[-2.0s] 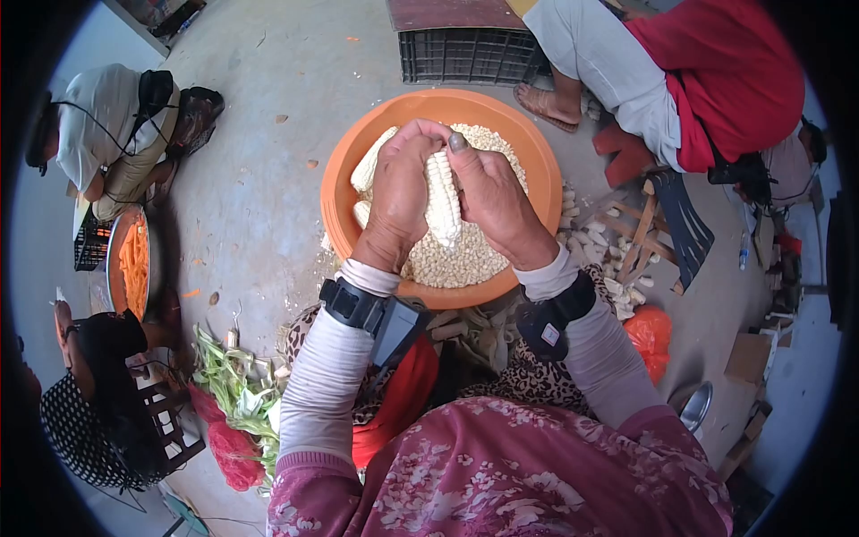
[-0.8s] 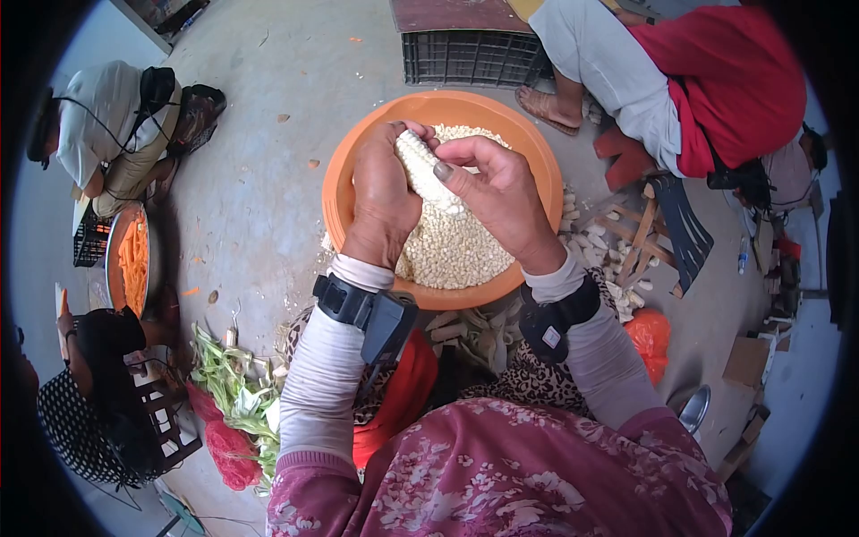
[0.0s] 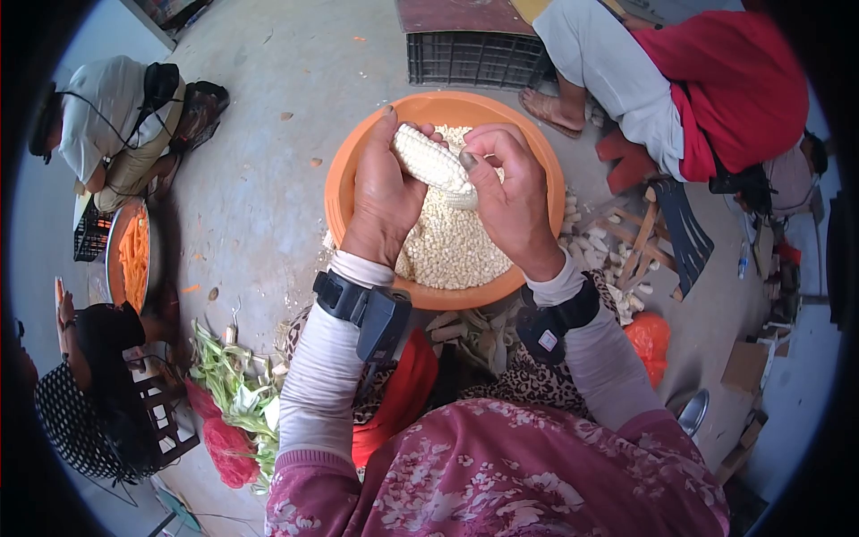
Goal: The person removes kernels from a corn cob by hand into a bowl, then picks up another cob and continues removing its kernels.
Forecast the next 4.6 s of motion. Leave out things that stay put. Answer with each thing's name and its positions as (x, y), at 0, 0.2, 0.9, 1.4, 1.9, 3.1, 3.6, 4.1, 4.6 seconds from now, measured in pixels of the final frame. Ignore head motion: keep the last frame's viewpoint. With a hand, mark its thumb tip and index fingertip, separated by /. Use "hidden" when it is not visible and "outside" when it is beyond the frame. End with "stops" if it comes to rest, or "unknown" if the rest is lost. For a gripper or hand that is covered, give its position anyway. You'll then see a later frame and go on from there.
white corn cob: (432, 160) (412, 149) (402, 160) (413, 170) (413, 170) (429, 185) (434, 189) (442, 197) (436, 197)
left hand: (392, 114)/(418, 124) (364, 110)/(389, 115) (360, 108)/(378, 121) (387, 110)/(403, 129) (387, 112)/(400, 130) (412, 116)/(430, 138) (420, 121)/(439, 141) (436, 127)/(452, 146) (428, 124)/(445, 144)
right hand: (469, 157)/(474, 152) (474, 181)/(482, 177) (464, 179)/(454, 185) (440, 168)/(431, 193) (459, 159)/(437, 185) (442, 171)/(445, 206) (440, 165)/(443, 200) (449, 156)/(449, 201) (460, 144)/(441, 183)

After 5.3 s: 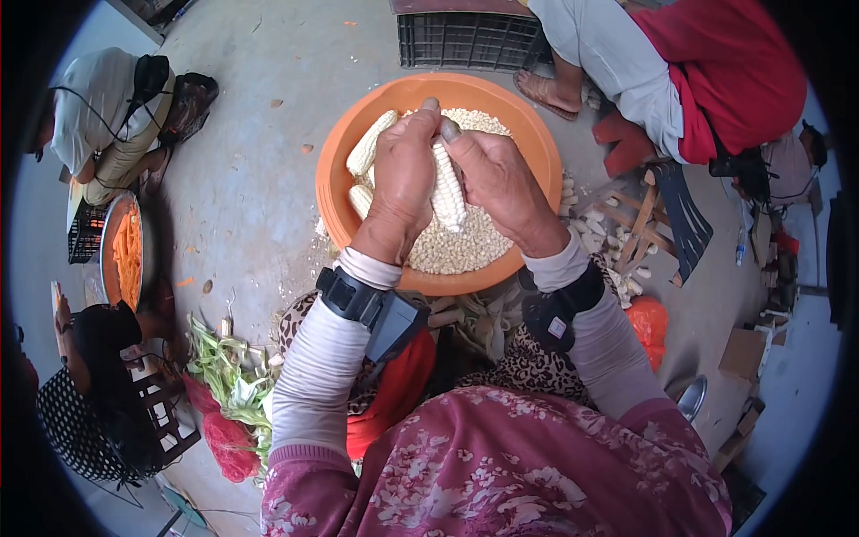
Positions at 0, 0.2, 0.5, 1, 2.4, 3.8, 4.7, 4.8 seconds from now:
white corn cob: (446, 184) (444, 183) (434, 172) (424, 154) (423, 162) (436, 179) (436, 167) (437, 167)
left hand: (431, 106)/(451, 128) (426, 108)/(449, 130) (409, 99)/(434, 121) (389, 100)/(402, 116) (397, 100)/(410, 114) (423, 98)/(437, 124) (411, 95)/(433, 118) (413, 93)/(432, 117)
right hand: (452, 125)/(447, 173) (450, 132)/(445, 174) (457, 133)/(437, 153) (446, 143)/(444, 158) (448, 136)/(445, 177) (429, 139)/(444, 179) (454, 123)/(436, 158) (452, 129)/(439, 156)

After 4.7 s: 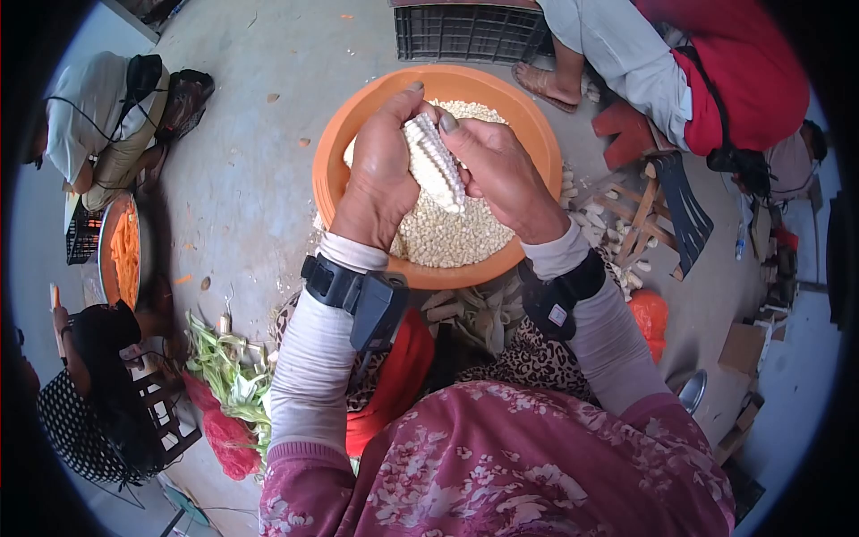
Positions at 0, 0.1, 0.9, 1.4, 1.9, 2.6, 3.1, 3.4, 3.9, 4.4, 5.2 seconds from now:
white corn cob: (432, 161) (434, 160) (405, 136) (448, 117) (504, 127) (499, 133) (486, 136) (504, 140) (515, 157) (512, 151) (520, 147)
left hand: (407, 87)/(429, 110) (408, 85)/(428, 110) (359, 84)/(378, 99) (387, 85)/(421, 100) (463, 100)/(500, 135) (471, 106)/(511, 140) (459, 115)/(494, 140) (470, 115)/(507, 145) (507, 141)/(516, 183) (489, 129)/(513, 178) (502, 135)/(521, 175)
right hand: (451, 115)/(432, 151) (448, 122)/(435, 149) (458, 122)/(451, 139) (499, 91)/(482, 108) (547, 73)/(518, 92) (530, 74)/(497, 85) (507, 74)/(479, 92) (522, 84)/(491, 99) (540, 105)/(511, 119) (529, 98)/(504, 110) (541, 89)/(509, 103)

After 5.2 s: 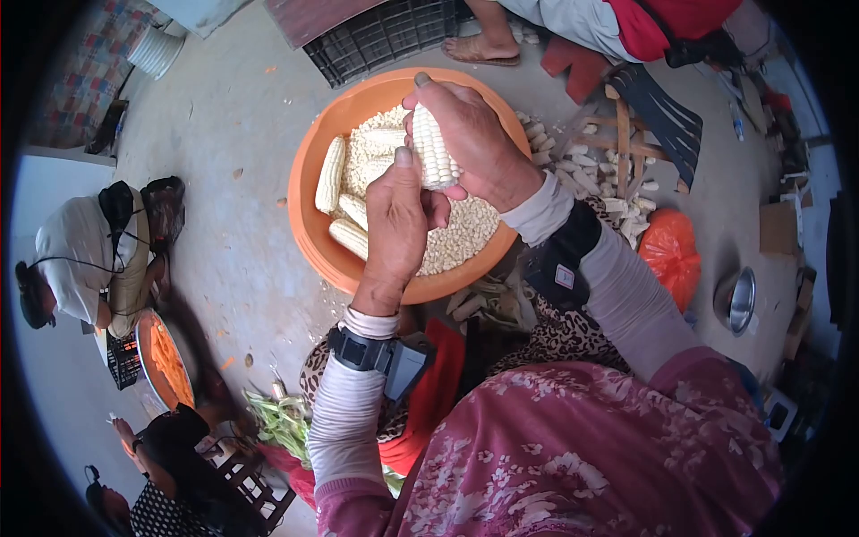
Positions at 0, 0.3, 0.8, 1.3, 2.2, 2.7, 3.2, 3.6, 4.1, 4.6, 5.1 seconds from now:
white corn cob: (432, 148) (433, 144) (421, 153) (421, 150) (422, 149) (349, 147) (362, 146) (363, 146) (367, 139) (368, 140) (364, 147)
left hand: (404, 148)/(449, 173) (397, 144)/(443, 159) (392, 142)/(434, 154) (372, 143)/(422, 152) (373, 137)/(414, 145) (355, 141)/(367, 141) (361, 140)/(371, 154) (366, 145)/(376, 159) (352, 146)/(367, 160) (344, 146)/(359, 152) (322, 143)/(349, 161)
right hand: (425, 80)/(406, 108) (422, 77)/(403, 104) (408, 86)/(391, 114) (411, 86)/(394, 113) (419, 78)/(395, 109) (381, 138)/(382, 111) (375, 177)/(378, 138) (375, 176)/(374, 152) (386, 167)/(383, 153) (388, 166)/(385, 159) (381, 176)/(376, 157)

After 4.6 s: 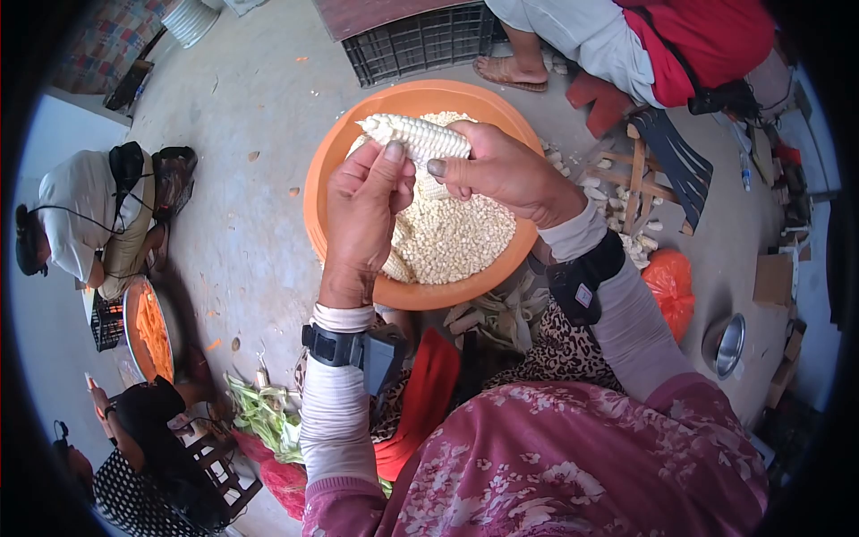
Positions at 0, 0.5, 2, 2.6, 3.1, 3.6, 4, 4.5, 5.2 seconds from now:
left hand: (394, 141)/(405, 150) (371, 134)/(394, 157) (349, 132)/(372, 151) (339, 135)/(364, 145) (337, 143)/(363, 147) (381, 147)/(387, 141) (399, 164)/(403, 152) (398, 140)/(406, 163) (416, 146)/(415, 162)
right hand: (432, 168)/(426, 161) (423, 177)/(417, 158) (419, 178)/(417, 157) (419, 174)/(418, 155) (417, 179)/(408, 164) (427, 163)/(419, 147) (425, 165)/(424, 134) (428, 172)/(431, 136) (423, 179)/(432, 150)

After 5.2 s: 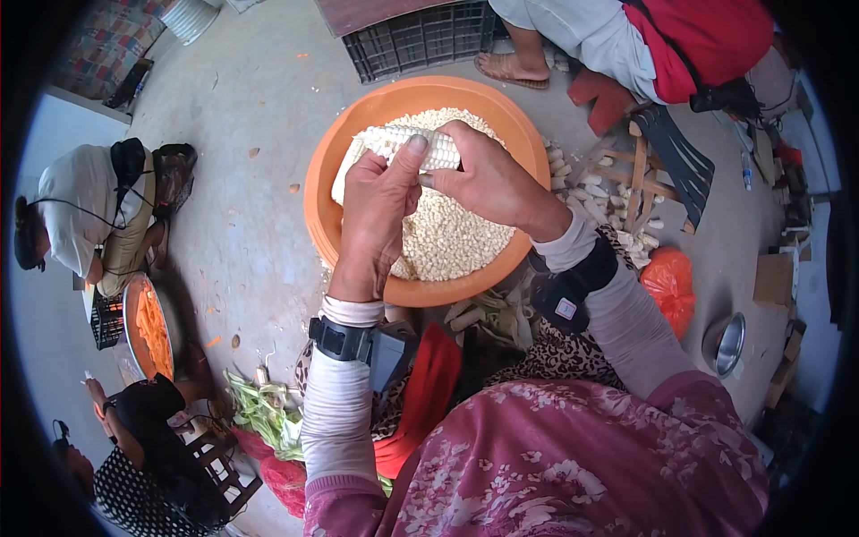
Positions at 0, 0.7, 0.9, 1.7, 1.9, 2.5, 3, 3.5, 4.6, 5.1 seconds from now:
left hand: (419, 139)/(418, 156) (403, 140)/(411, 157) (395, 140)/(411, 156) (431, 155)/(430, 156) (426, 149)/(428, 154) (426, 155)/(428, 155) (447, 156)/(443, 145) (401, 141)/(421, 144) (411, 134)/(429, 158) (417, 142)/(427, 173)

